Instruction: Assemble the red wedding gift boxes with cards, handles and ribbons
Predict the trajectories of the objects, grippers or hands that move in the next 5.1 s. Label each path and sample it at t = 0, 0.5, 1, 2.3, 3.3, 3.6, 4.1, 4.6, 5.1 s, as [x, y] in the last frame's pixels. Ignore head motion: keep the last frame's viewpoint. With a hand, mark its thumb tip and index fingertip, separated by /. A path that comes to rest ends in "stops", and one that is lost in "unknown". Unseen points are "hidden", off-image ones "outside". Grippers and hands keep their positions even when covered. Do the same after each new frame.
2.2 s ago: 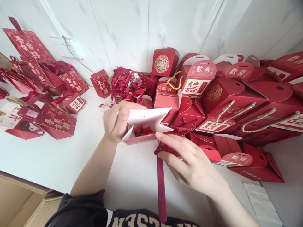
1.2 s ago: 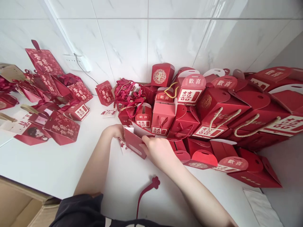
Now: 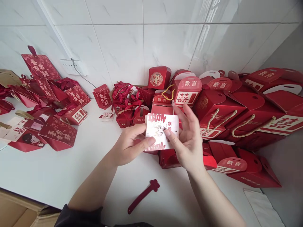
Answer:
small red gift box with white lining: [151, 150] [147, 142] [145, 142] [145, 143] stops
white printed wedding card: [162, 132] [174, 161] [162, 151] [149, 123] [147, 130] [147, 142] [145, 144] stops
left hand: [152, 138]/[158, 133] [144, 137]/[146, 130] [144, 141]/[146, 137] [144, 139]/[144, 140] [144, 141]/[145, 137] [137, 151]/[146, 136] [143, 138]/[147, 134] stops
right hand: [170, 129]/[187, 103] [166, 144]/[164, 125] [159, 137]/[160, 139] [159, 120]/[151, 115] [160, 123]/[153, 121] [154, 134]/[144, 131] [151, 137]/[146, 138] stops

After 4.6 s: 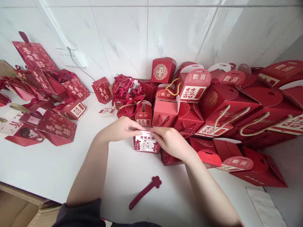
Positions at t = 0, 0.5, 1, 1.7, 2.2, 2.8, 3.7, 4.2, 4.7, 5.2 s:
small red gift box with white lining: [146, 141] [147, 141] [148, 144] [149, 147] [146, 156] [147, 150] [149, 150] stops
white printed wedding card: [147, 141] [147, 141] [148, 141] [146, 145] [147, 149] [147, 141] [147, 146] [147, 147] [146, 147] [146, 149]
dark red strap handle with flower end: [145, 192] [145, 192] [145, 192] [148, 188] [151, 187] [167, 175] [159, 152] [157, 152] [152, 155] [151, 156]
left hand: [144, 134]/[148, 131] [143, 133]/[148, 132] [149, 133]/[147, 135] [144, 137]/[148, 138] [143, 146]/[142, 150] [144, 134]/[149, 139] [150, 140]/[142, 144] [151, 141]/[152, 144] [152, 140]/[153, 143] [149, 141]/[149, 149]
right hand: [153, 134]/[146, 133] [153, 134]/[147, 134] [158, 142]/[150, 134] [160, 184]/[158, 181] [164, 184]/[163, 181] [174, 143]/[177, 142] [160, 141]/[153, 138] [157, 144]/[154, 144] [152, 145]/[159, 147] [158, 145]/[159, 152]

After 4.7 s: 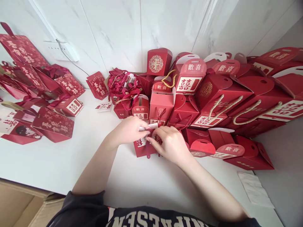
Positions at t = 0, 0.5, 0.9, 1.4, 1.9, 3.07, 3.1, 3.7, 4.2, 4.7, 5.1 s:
small red gift box with white lining: [146, 144] [145, 144] [146, 143] [145, 143] [147, 143] [150, 151] [150, 151] [149, 151] [147, 150] [145, 143] [146, 144]
white printed wedding card: [143, 139] [143, 142] [146, 139] [144, 138] [147, 137] [150, 143] [151, 143] [150, 143] [146, 144] stops
dark red strap handle with flower end: [148, 146] [148, 147] [147, 145] [152, 143] [160, 139] [158, 133] [158, 133] [156, 132] [147, 128] [147, 131] [153, 133]
left hand: [148, 133]/[150, 136] [146, 134]/[145, 141] [148, 134]/[151, 136] [148, 133]/[150, 133] [146, 134]/[151, 127] [151, 134]/[145, 136] [151, 134]/[144, 136] [151, 133]/[144, 135] [146, 134]/[149, 129] [146, 138]/[148, 135] [148, 135]/[149, 134]
right hand: [149, 137]/[156, 138] [154, 137]/[155, 143] [159, 137]/[154, 134] [155, 134]/[153, 135] [166, 125]/[165, 126] [159, 130]/[154, 131] [159, 131]/[154, 131] [156, 131]/[154, 131] [150, 137]/[147, 133] [151, 134]/[148, 134] [150, 136]/[158, 131]

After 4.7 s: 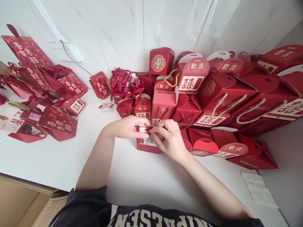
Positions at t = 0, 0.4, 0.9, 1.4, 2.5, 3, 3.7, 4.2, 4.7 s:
small red gift box with white lining: [148, 141] [149, 142] [148, 143] [148, 144] [152, 131] [154, 128] [153, 136] [151, 142] [151, 146]
white printed wedding card: [148, 139] [148, 140] [147, 142] [148, 142] [155, 130] [158, 129] [158, 129] [150, 140] [150, 144]
dark red strap handle with flower end: [151, 129] [156, 131] [158, 141] [159, 136] [160, 158] [169, 156] [173, 152] [176, 151] [169, 156]
left hand: [149, 136]/[151, 133] [152, 133]/[152, 132] [148, 138]/[148, 136] [149, 136]/[150, 137] [148, 137]/[149, 140] [146, 139]/[153, 138] [150, 135]/[155, 132] stops
right hand: [154, 132]/[152, 132] [153, 134]/[161, 129] [154, 139]/[157, 143] [153, 137]/[156, 137] [161, 147]/[158, 153] [165, 141]/[162, 141] [166, 141]/[161, 140] [167, 142]/[164, 141] [164, 148]/[159, 145]

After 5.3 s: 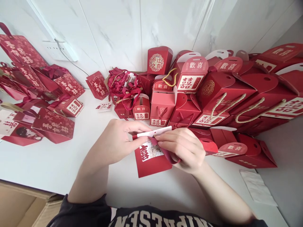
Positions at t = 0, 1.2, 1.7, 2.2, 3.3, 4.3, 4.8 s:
small red gift box with white lining: [152, 155] [142, 140] [144, 140] [145, 139] [145, 141] [147, 143] [148, 144]
white printed wedding card: [151, 150] [141, 139] [143, 138] [145, 138] [145, 139] [146, 141] [148, 143]
dark red strap handle with flower end: [168, 155] [152, 144] [154, 143] [158, 143] [155, 138] [159, 140] [161, 139]
left hand: [145, 136]/[153, 133] [143, 132]/[144, 135] [143, 131]/[146, 133] [143, 131]/[146, 133] [142, 133]/[141, 139] [146, 134]/[144, 140] [147, 136]/[149, 137]
right hand: [168, 149]/[159, 147] [152, 138]/[146, 139] [154, 136]/[148, 137] [157, 134]/[151, 134] [157, 135]/[151, 132] [158, 136]/[151, 136] [152, 137]/[154, 138]

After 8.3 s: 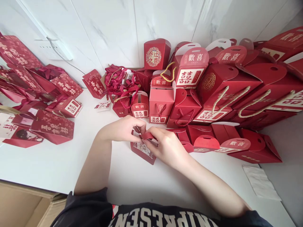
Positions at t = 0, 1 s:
right hand: [147, 139]/[147, 141] [151, 134]/[148, 139]

